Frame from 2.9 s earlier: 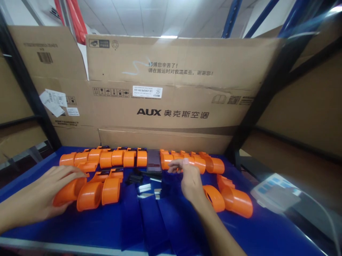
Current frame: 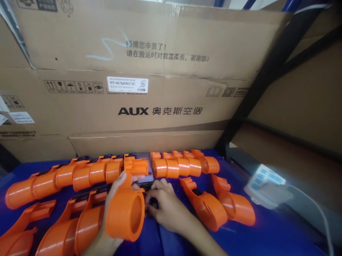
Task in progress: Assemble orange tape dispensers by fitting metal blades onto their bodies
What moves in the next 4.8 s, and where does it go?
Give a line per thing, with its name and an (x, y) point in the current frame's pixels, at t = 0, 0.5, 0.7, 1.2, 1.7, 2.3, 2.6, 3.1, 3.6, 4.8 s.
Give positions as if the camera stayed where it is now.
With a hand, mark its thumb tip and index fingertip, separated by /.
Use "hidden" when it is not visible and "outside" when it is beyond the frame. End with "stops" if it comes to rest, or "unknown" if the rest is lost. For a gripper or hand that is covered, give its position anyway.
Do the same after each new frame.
orange tape dispenser: (126, 206) (133, 204) (133, 206) (138, 211) (139, 211) (148, 218) (149, 217) (124, 198) (125, 200) (150, 221)
metal blade: hidden (150, 193) (157, 177) (162, 167) (161, 168) (153, 168) (150, 167) (128, 159) (129, 159) (149, 170)
black plastic roller: hidden hidden hidden hidden hidden hidden hidden (147, 188) (148, 188) (150, 176)
left hand: (127, 170)/(136, 175) (133, 173)/(134, 168) (132, 175)/(133, 167) (137, 179)/(136, 169) (137, 180)/(138, 169) (146, 185)/(145, 172) (145, 183)/(143, 172) (121, 171)/(126, 175) (122, 172)/(126, 177) (147, 186)/(142, 172)
right hand: (149, 203)/(147, 204) (153, 191)/(147, 193) (161, 176)/(157, 172) (167, 169)/(167, 161) (167, 169)/(164, 162) (162, 178)/(157, 163) (164, 180)/(156, 164) (153, 190)/(153, 189) (152, 191)/(153, 190) (159, 181)/(155, 173)

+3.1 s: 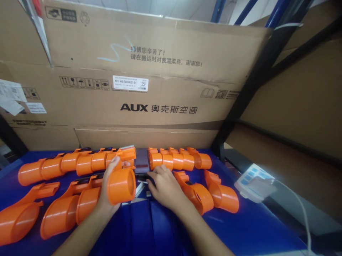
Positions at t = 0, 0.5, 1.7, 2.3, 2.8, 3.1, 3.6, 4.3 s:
orange tape dispenser: (122, 181) (123, 182) (143, 202) (135, 195) (136, 195) (136, 195) (137, 201) (139, 202)
metal blade: (127, 147) (129, 147) (145, 158) (136, 154) (137, 153) (137, 153) hidden hidden
black plastic roller: (143, 177) (144, 178) (146, 162) (137, 157) (137, 157) (137, 157) (137, 161) (137, 161)
left hand: (120, 157)/(125, 162) (122, 157)/(124, 163) (143, 171)/(140, 160) (136, 165)/(134, 159) (137, 165)/(133, 159) (137, 165)/(132, 158) (140, 166)/(137, 160) (140, 166)/(138, 161)
right hand: (149, 179)/(149, 178) (148, 180)/(149, 180) (154, 166)/(150, 160) (158, 183)/(155, 181) (158, 190)/(155, 184) (157, 190)/(154, 186) (154, 166)/(153, 168) (151, 170)/(152, 170)

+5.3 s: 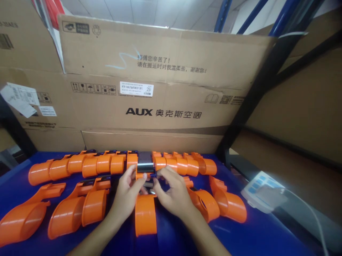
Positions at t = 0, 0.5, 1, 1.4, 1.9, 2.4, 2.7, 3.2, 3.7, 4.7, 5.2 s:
orange tape dispenser: (145, 210) (145, 221) (145, 219) (141, 215) (141, 207) (142, 213) (141, 226) (142, 221) (147, 204) (153, 195) (136, 176)
dark blue plastic side piece: (156, 174) (159, 175) (150, 176) (143, 173) (138, 167) (139, 171) (145, 180) (142, 176) (140, 170) (138, 172) hidden
dark blue plastic cover: hidden hidden hidden hidden hidden hidden (161, 177) (158, 174) (152, 169) (151, 171) (153, 180)
left hand: (147, 174)/(145, 168) (152, 176)/(147, 162) (154, 178)/(155, 166) (144, 170)/(150, 168) (139, 165)/(144, 164) (138, 165)/(148, 167) (145, 172)/(155, 171) (143, 170)/(151, 167) (139, 168)/(142, 162) (139, 171)/(137, 161) unknown
right hand: (157, 177)/(157, 182) (162, 168)/(158, 161) (154, 172)/(157, 168) (162, 167)/(158, 175) (160, 210)/(159, 207) (163, 189)/(165, 191) (163, 171)/(162, 174) (163, 170)/(156, 159) (158, 172)/(154, 162) (155, 176)/(151, 164) (148, 190)/(152, 163)

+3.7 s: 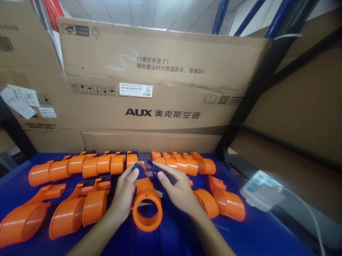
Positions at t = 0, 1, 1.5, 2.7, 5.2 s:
orange tape dispenser: (147, 203) (153, 194) (136, 176) (153, 177) (38, 223)
dark blue plastic cover: (152, 169) (151, 171) (153, 179) (159, 172) hidden
right hand: (158, 171)/(153, 161) (155, 176)/(150, 164) (147, 190)/(152, 163) (156, 176)/(158, 161) (183, 154)/(169, 165)

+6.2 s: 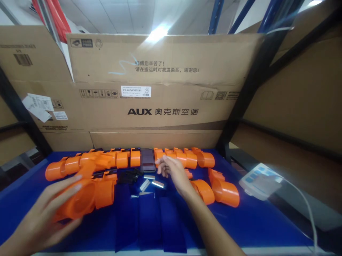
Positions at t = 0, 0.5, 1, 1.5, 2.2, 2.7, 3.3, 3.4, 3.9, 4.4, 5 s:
orange tape dispenser: hidden (146, 198) (146, 184) (138, 184) (142, 186) (145, 190) (147, 193) (147, 192) (146, 187) (146, 189) (133, 180)
metal blade: (158, 184) (158, 184) (158, 184) (155, 182) (156, 161) (160, 156) (158, 157) (157, 157) (157, 153) (152, 154) (140, 149)
right hand: (163, 154)/(156, 163) (154, 162)/(152, 167) (163, 155)/(158, 162) (157, 182)/(159, 182) (159, 164)/(159, 168) (167, 152)/(167, 163) (164, 154)/(165, 167) (164, 154)/(164, 165) (172, 152)/(165, 158) (165, 155)/(164, 168) (155, 167)/(152, 167)

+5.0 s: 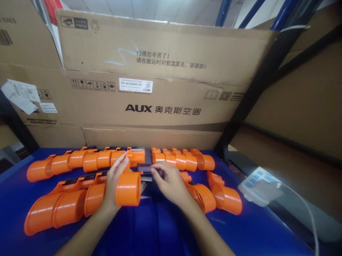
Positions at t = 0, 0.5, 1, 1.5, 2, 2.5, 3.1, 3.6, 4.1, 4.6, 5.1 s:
orange tape dispenser: (129, 185) (125, 182) (126, 184) (127, 185) (131, 189) (145, 196) (147, 199) (141, 198) (143, 198) (143, 199) (144, 202)
metal blade: (138, 150) (131, 148) (134, 149) (136, 150) (139, 152) (143, 155) hidden hidden hidden hidden hidden
black plastic roller: hidden hidden hidden hidden (146, 175) (152, 160) (148, 162) (144, 160) (144, 161) (143, 163) (144, 164)
left hand: (129, 158)/(129, 154) (122, 156)/(122, 152) unknown
right hand: (153, 169)/(150, 169) (144, 188)/(139, 181) (139, 187)/(133, 177) (139, 184)/(137, 183) (146, 178)/(143, 176) (159, 164)/(156, 157) (157, 167)/(153, 160) (163, 174)/(165, 175) (161, 178)/(162, 176) (158, 164)/(159, 170) (155, 169)/(151, 153)

